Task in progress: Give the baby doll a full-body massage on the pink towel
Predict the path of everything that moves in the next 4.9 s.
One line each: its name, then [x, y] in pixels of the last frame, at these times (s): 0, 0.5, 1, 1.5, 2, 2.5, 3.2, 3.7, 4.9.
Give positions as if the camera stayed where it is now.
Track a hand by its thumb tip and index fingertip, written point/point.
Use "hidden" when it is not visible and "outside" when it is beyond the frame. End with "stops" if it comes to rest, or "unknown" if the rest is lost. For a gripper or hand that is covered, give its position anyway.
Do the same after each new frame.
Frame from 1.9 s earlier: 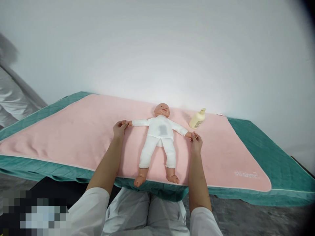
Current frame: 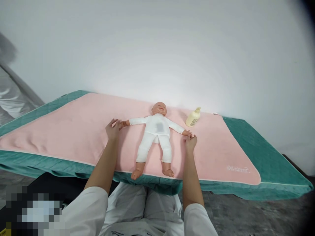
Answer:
left hand: [121, 121]/[119, 120] [136, 161]/[136, 151] [141, 173]/[133, 163] [131, 169]/[117, 161] [141, 148]/[133, 140] [150, 137]/[144, 129] [140, 154]/[134, 145] [132, 173]/[128, 164] [137, 158]/[132, 148]
right hand: [189, 133]/[192, 133] [189, 131]/[188, 134] [188, 132]/[189, 134] [190, 129]/[191, 131] [179, 124]/[181, 119] [164, 131]/[162, 127] [180, 126]/[181, 123] [189, 130]/[191, 130] [174, 128]/[174, 123]

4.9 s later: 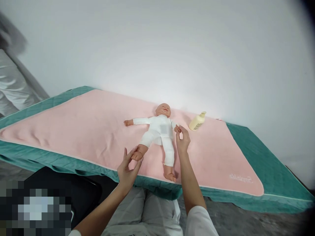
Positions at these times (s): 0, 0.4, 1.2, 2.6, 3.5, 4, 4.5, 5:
left hand: [140, 159]/[136, 149] [152, 141]/[150, 131] [142, 152]/[141, 141] [134, 171]/[130, 161] [154, 146]/[152, 138] [149, 151]/[146, 143] [141, 165]/[140, 154] [139, 174]/[137, 164]
right hand: [179, 132]/[179, 126] [168, 136]/[168, 128] [183, 129]/[185, 125] [191, 132]/[196, 131] [171, 138]/[170, 132] [178, 135]/[180, 129] [188, 132]/[190, 129] [193, 134]/[191, 134]

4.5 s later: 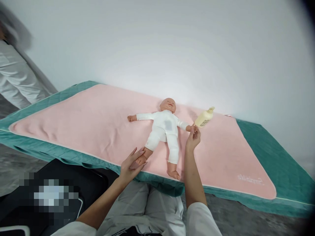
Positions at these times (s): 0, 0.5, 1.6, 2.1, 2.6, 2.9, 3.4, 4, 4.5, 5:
left hand: [144, 162]/[142, 151] [142, 171]/[140, 160] [141, 164]/[136, 153] [158, 148]/[154, 137] [159, 145]/[155, 134] [154, 154]/[151, 143] [140, 167]/[137, 158] [139, 171]/[136, 163] [142, 158]/[136, 150] [156, 145]/[152, 135]
right hand: [193, 129]/[195, 126] [199, 131]/[197, 130] [193, 131]/[197, 127] [178, 135]/[176, 130] [178, 135]/[177, 130] [186, 132]/[189, 127] [200, 130]/[202, 131] [199, 130]/[202, 131] [189, 132]/[193, 127] [175, 135]/[173, 130]

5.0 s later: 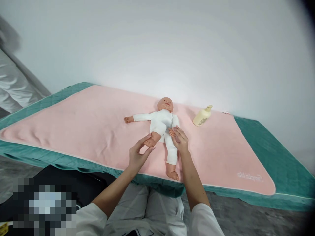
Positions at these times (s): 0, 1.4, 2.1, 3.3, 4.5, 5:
left hand: [154, 147]/[150, 136] [138, 170]/[134, 161] [136, 173]/[134, 165] [157, 144]/[154, 134] [135, 170]/[133, 161] [133, 172]/[132, 165]
right hand: [173, 135]/[171, 130] [197, 129]/[203, 130] [196, 130]/[203, 130] [174, 135]/[172, 130] [197, 129]/[197, 129] [195, 130]/[200, 130]

